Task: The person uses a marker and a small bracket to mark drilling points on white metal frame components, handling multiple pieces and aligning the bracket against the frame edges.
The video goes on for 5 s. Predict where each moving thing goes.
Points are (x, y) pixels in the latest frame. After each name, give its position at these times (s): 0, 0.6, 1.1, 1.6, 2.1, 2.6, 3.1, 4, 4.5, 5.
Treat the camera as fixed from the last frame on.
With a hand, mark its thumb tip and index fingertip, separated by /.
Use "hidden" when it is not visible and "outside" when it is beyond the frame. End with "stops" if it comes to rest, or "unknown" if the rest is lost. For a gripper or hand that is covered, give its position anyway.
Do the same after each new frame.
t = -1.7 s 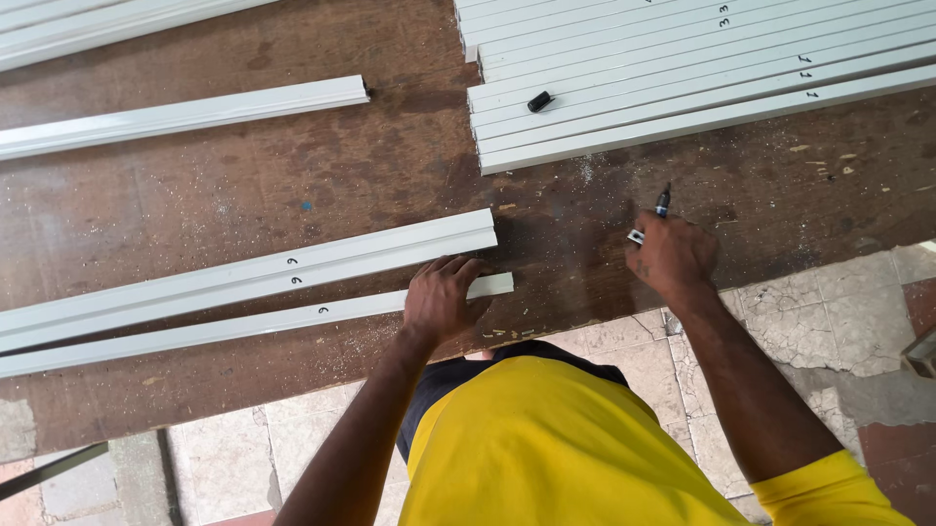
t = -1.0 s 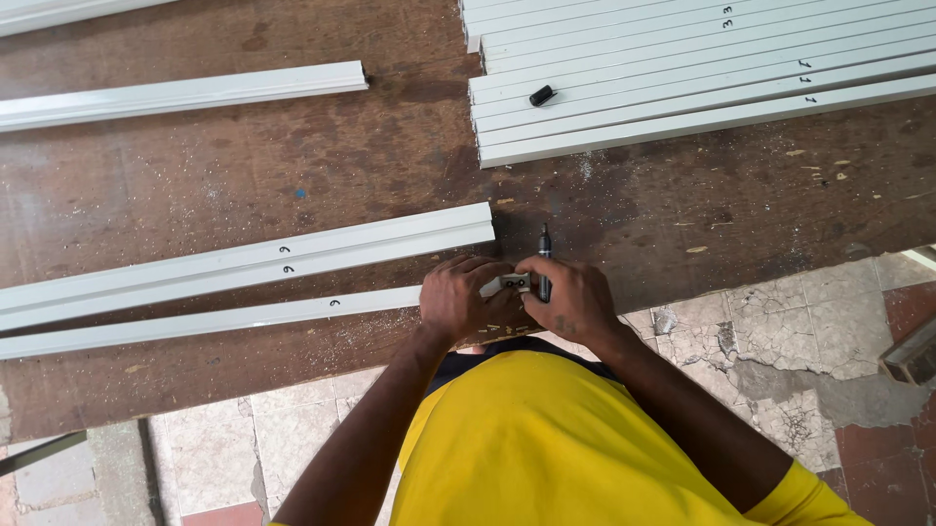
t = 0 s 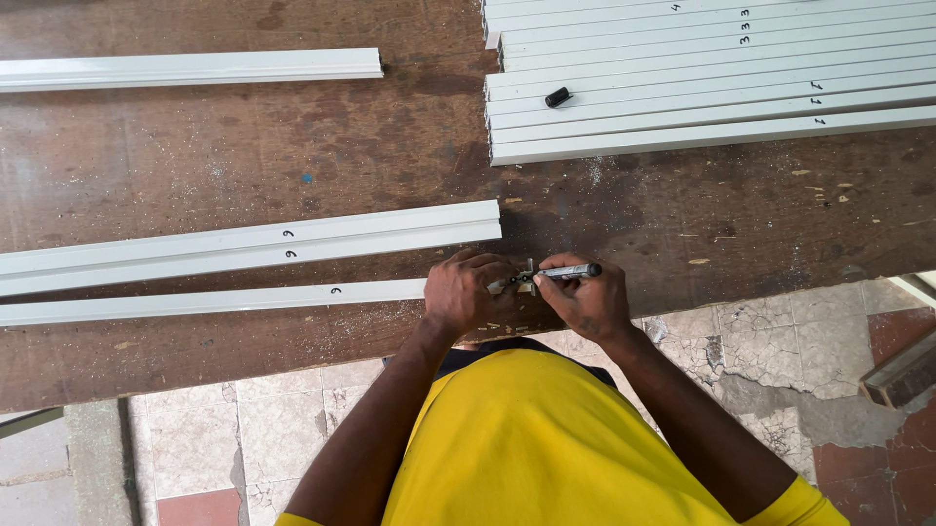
black marker pen: (567, 272) (575, 288) (584, 280) (562, 279) (548, 276) (537, 277) (578, 277) (571, 264) (568, 266) (548, 264)
small metal bracket: (519, 278) (517, 279) (519, 281) (515, 279) (512, 279) (508, 279) (545, 275) (531, 266) (531, 264) (547, 260)
white metal frame profile: (252, 260) (252, 260) (252, 260) (252, 260) (252, 260) (252, 260) (252, 260) (269, 276) stops
left hand: (512, 289)/(511, 273) (518, 288)/(516, 272) (512, 291)/(513, 275) (513, 288)/(509, 276) (515, 291)/(508, 275) (512, 296)/(507, 269) (510, 322)/(511, 272) (525, 278)/(523, 261) stops
right hand: (539, 278)/(543, 268) (553, 275)/(546, 268) (558, 270)/(553, 256) (535, 276)/(538, 273) (529, 288)/(525, 273) (521, 285)/(524, 277) (556, 285)/(562, 266) (551, 268)/(548, 248) (546, 266)/(552, 259) (531, 272)/(537, 261)

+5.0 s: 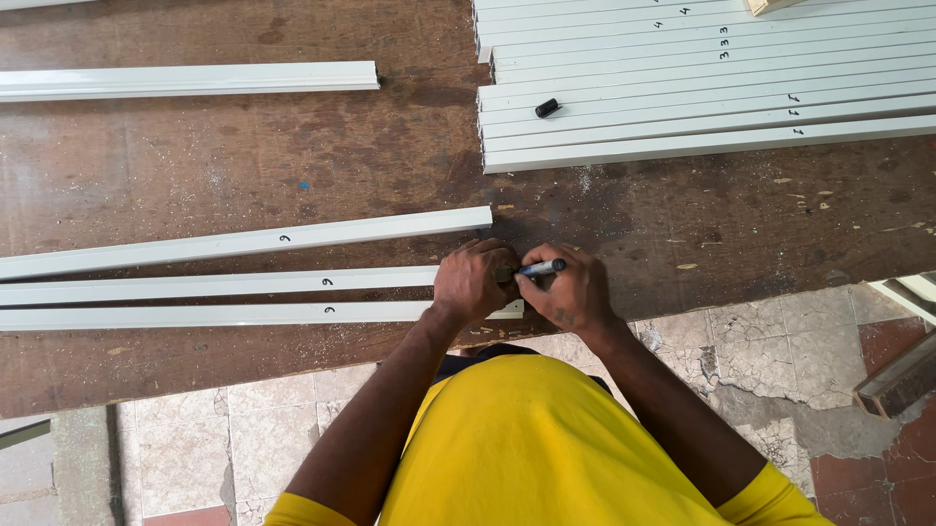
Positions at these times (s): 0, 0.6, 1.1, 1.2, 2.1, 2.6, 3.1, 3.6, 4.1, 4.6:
black marker pen: (540, 269) (594, 260) (556, 241) (579, 236) (563, 232) (553, 244) (581, 241) (557, 237) (573, 235) (545, 244)
small metal bracket: (540, 265) (562, 258) (530, 245) (531, 244) (528, 242) (530, 247) (560, 239) (524, 244) stops
white metal frame profile: (249, 241) (249, 248) (271, 258) (270, 258) (265, 256) (266, 258) (271, 248) stops
left hand: (516, 285)/(512, 263) (468, 240)/(468, 211) (528, 255)/(523, 237) (526, 254)/(522, 238) (524, 257)/(520, 240) (525, 260)/(522, 236) (495, 262)/(499, 219) (507, 269)/(514, 223) (532, 272)/(529, 228) (528, 265)/(525, 227)
right hand: (524, 276)/(529, 266) (572, 268)/(580, 253) (543, 251)/(544, 232) (556, 237)/(553, 219) (545, 246)/(542, 232) (550, 231)/(555, 222) (564, 248)/(579, 230) (545, 255)/(551, 232) (549, 236)/(545, 234) (537, 252)/(532, 239)

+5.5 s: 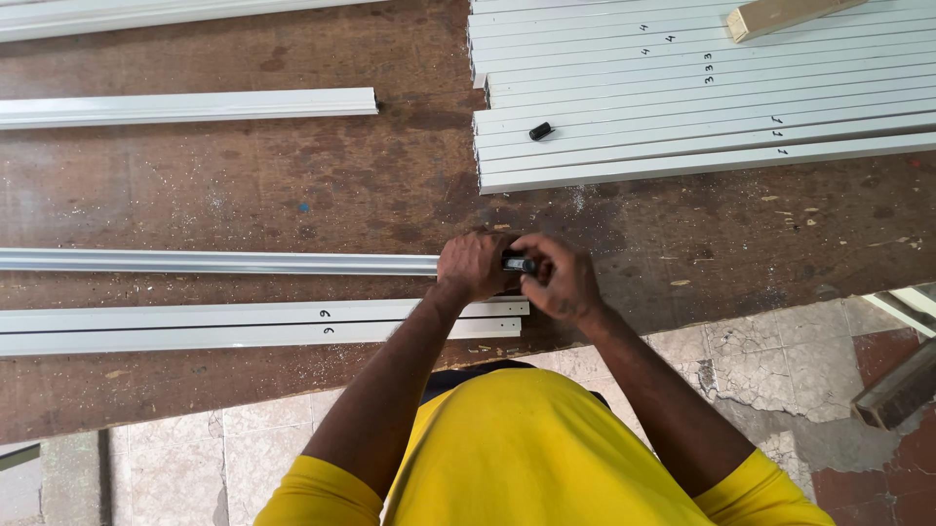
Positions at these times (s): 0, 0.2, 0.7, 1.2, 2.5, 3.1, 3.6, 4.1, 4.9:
black marker pen: (521, 263) (521, 259) (548, 269) (618, 271) (568, 279) (583, 280) (547, 278) (540, 273) (625, 281)
small metal bracket: hidden hidden (525, 265) (592, 263) (545, 279) (524, 278) (519, 278) (548, 275) (596, 272)
white metal frame profile: (263, 314) (263, 314) (263, 314) (263, 314) (286, 282) (287, 281) (281, 277) (275, 275) (272, 274)
white metal frame profile: (263, 263) (267, 266) (272, 263) (278, 248) stops
left hand: (522, 281)/(514, 249) (519, 279)/(517, 247) (501, 275)/(522, 232) (491, 295)/(488, 285) (496, 294)/(491, 268) (539, 306)/(529, 262) (514, 290)/(527, 259) (512, 291)/(521, 262) (500, 330)/(500, 283)
right hand: (526, 273)/(522, 249) (512, 270)/(515, 254) (537, 276)/(541, 259) (599, 277)/(609, 262) (557, 291)/(558, 274) (565, 281)/(559, 263) (533, 277)/(539, 270) (527, 284)/(527, 270) (597, 283)/(606, 278)

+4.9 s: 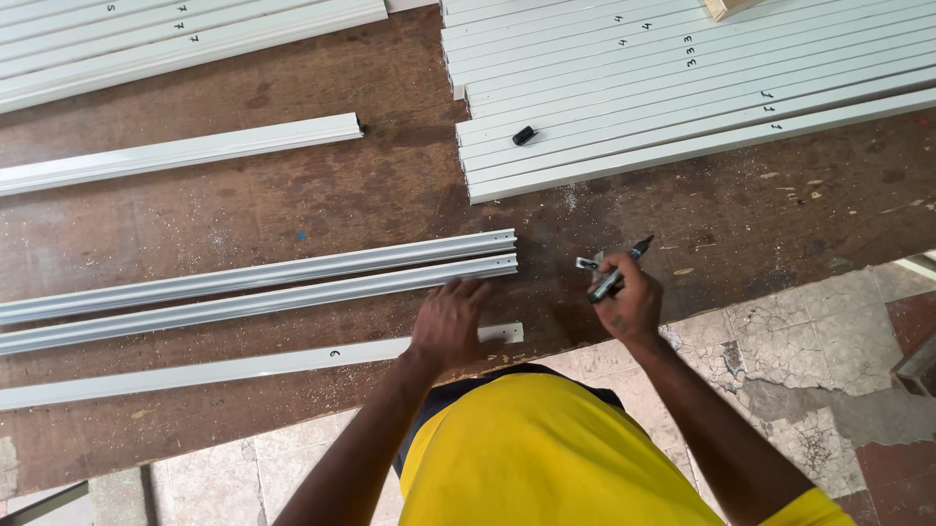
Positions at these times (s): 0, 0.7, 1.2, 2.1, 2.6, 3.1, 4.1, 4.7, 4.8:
black marker pen: (619, 270) (562, 296) (548, 305) (528, 306) (538, 288) (515, 311) (616, 260) (476, 251) (474, 255)
small metal bracket: (588, 263) (534, 293) (514, 296) (506, 299) hidden hidden (638, 69) stops
white metal frame profile: (263, 364) (261, 328) (259, 329) (251, 331) (249, 330) (247, 328) (242, 321) (221, 354) (208, 347)
white metal frame profile: (260, 302) (260, 302) (260, 302) (260, 302) (260, 302) (260, 302) (240, 309) (211, 342) (195, 337)
white metal frame profile: (259, 276) (259, 276) (259, 276) (259, 276) (259, 276) (259, 276) (239, 291) (207, 327) (191, 322)
left hand: (495, 330)/(492, 281) (474, 323)/(482, 287) (515, 323)/(513, 274) (503, 319)/(510, 282) (505, 321)/(511, 282) (505, 320)/(507, 283) (371, 316)/(363, 242) (401, 335)/(369, 264) (359, 343)/(326, 307)
right hand: (590, 275)/(599, 269) (546, 305)/(552, 297) (531, 323)/(533, 303) (520, 315)/(515, 302) (508, 298)/(524, 298) (500, 311)/(504, 297) (585, 254)/(598, 244) (473, 316)/(447, 248) (474, 330)/(446, 258)

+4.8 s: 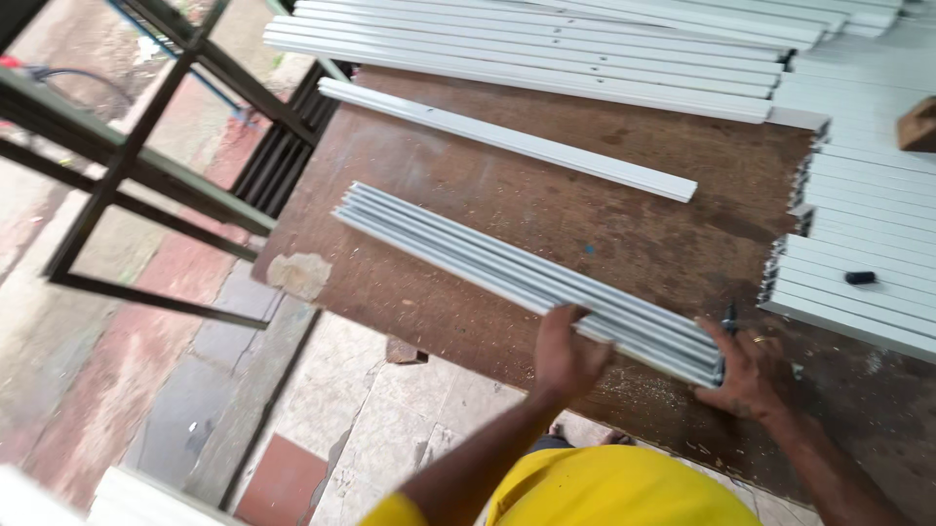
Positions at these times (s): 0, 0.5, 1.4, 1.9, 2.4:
black marker pen: (728, 324) (793, 435) outside hidden hidden
white metal frame profile: (515, 292) (556, 283) outside outside outside
white metal frame profile: (521, 279) (590, 270) outside outside outside
white metal frame profile: (526, 267) (604, 254) outside outside outside
left hand: (604, 348)/(582, 308) (546, 279)/(577, 244) outside outside outside
right hand: (695, 394)/(698, 316) (750, 501)/(773, 407) outside outside outside

